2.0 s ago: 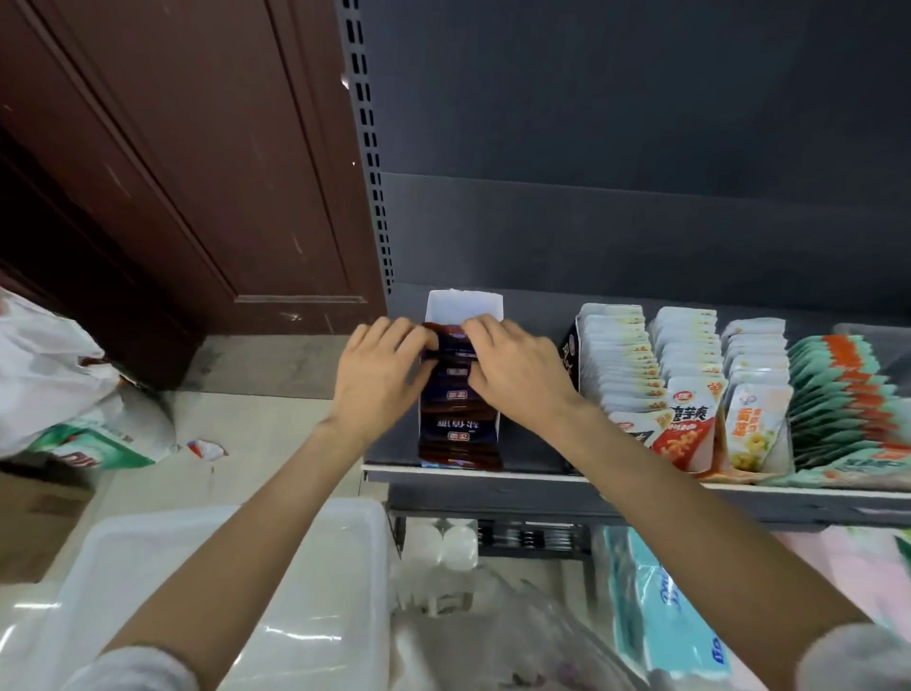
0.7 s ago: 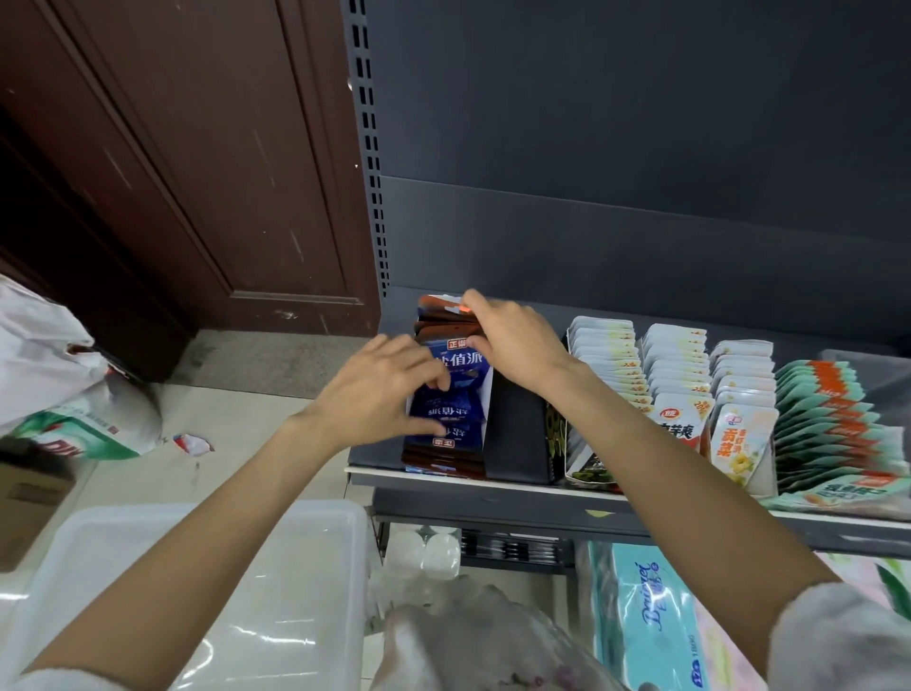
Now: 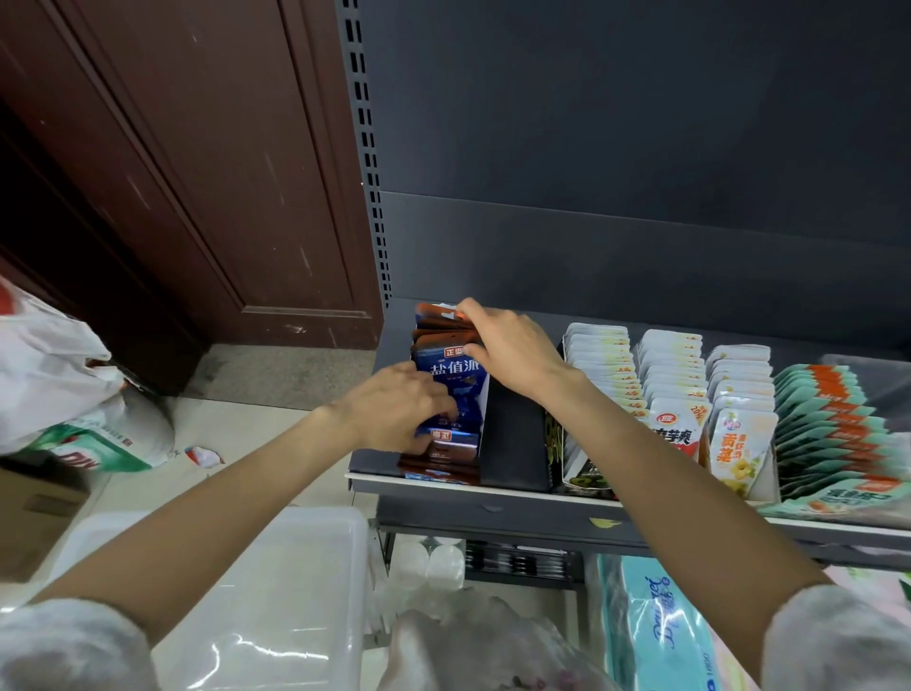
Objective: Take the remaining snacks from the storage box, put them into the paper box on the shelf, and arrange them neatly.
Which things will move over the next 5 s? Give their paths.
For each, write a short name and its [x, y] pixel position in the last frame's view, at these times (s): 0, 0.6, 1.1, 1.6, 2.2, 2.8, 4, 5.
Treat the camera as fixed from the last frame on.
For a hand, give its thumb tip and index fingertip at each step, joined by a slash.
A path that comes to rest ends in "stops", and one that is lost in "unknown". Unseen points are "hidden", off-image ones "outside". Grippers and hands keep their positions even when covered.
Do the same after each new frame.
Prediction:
left hand: [435, 434]/[456, 405] [430, 373]/[432, 337] [427, 362]/[428, 332] [421, 384]/[415, 358] [452, 449]/[461, 418] [420, 407]/[433, 369] [427, 332]/[411, 312] [437, 345]/[416, 310]
right hand: [462, 340]/[460, 305] [462, 320]/[458, 299] [467, 346]/[467, 329] [462, 359]/[464, 339] [473, 366]/[475, 350] [471, 358]/[465, 331] [473, 364]/[490, 311] [481, 347]/[479, 318]

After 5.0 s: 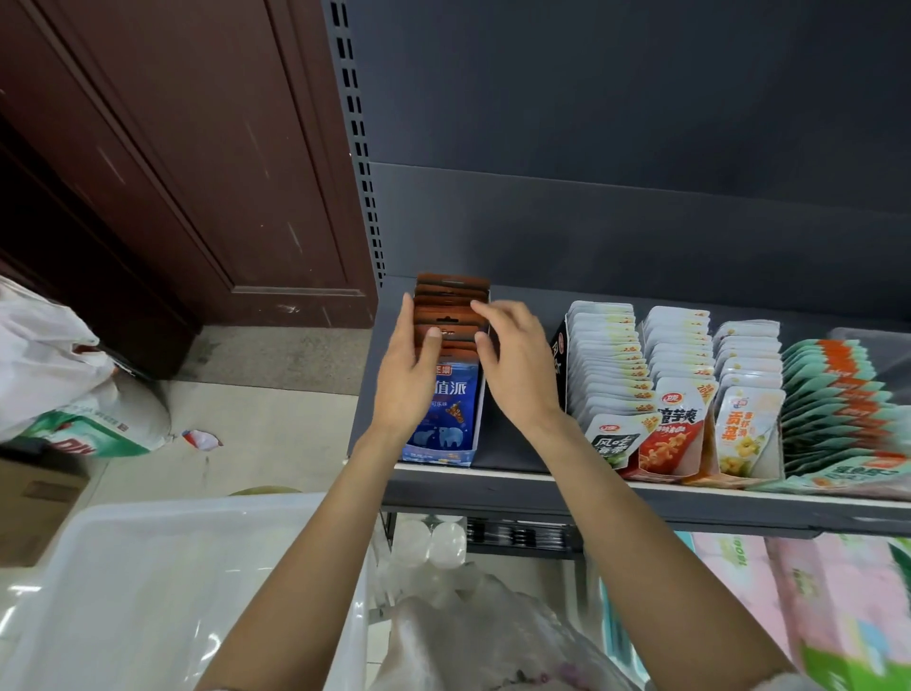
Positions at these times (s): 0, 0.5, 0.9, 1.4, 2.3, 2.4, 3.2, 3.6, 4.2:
left hand: [435, 328]/[411, 291] [440, 310]/[437, 282] [435, 317]/[437, 309] [430, 317]/[436, 298] [419, 316]/[428, 300] [423, 323]/[433, 303] [432, 341]/[431, 332] [437, 322]/[440, 304] [440, 324]/[425, 308]
right hand: [481, 329]/[479, 298] [476, 276]/[465, 262] [466, 280]/[458, 273] [467, 279]/[461, 273] [443, 364]/[486, 310] [454, 360]/[487, 306] [481, 353]/[484, 338] [485, 342]/[487, 316] [470, 367]/[490, 336]

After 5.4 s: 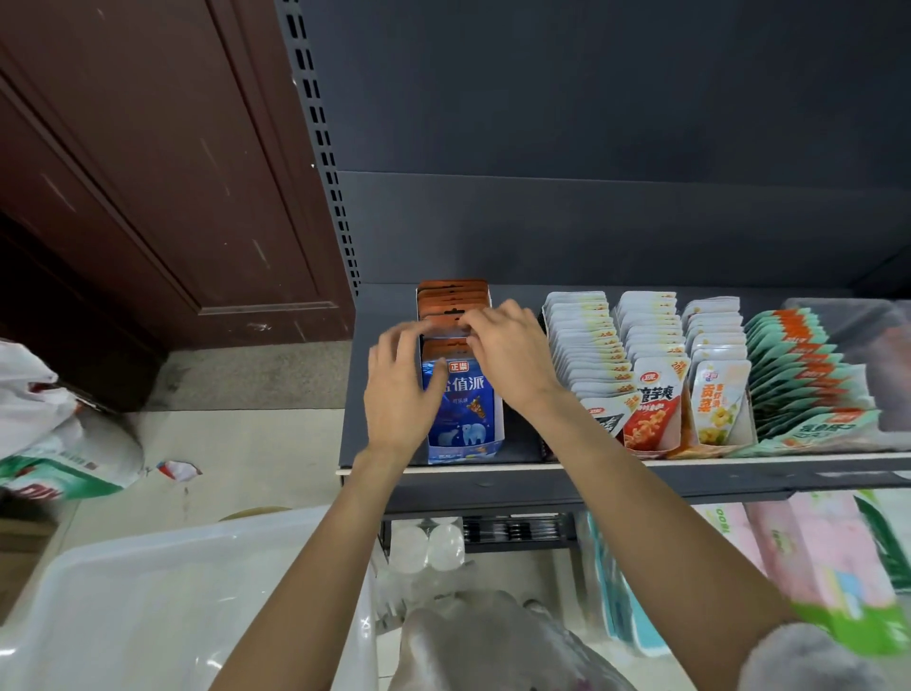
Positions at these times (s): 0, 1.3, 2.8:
stack of blue and brown snack packets: [458, 369] [459, 369] [486, 367]
white and blue paper display box: [460, 386] [460, 386] [486, 386]
left hand: [443, 359]/[426, 320] [433, 352]/[430, 345] [477, 381]/[471, 336]
right hand: [473, 335]/[466, 322] [461, 311]/[462, 317] [494, 406]/[514, 350]

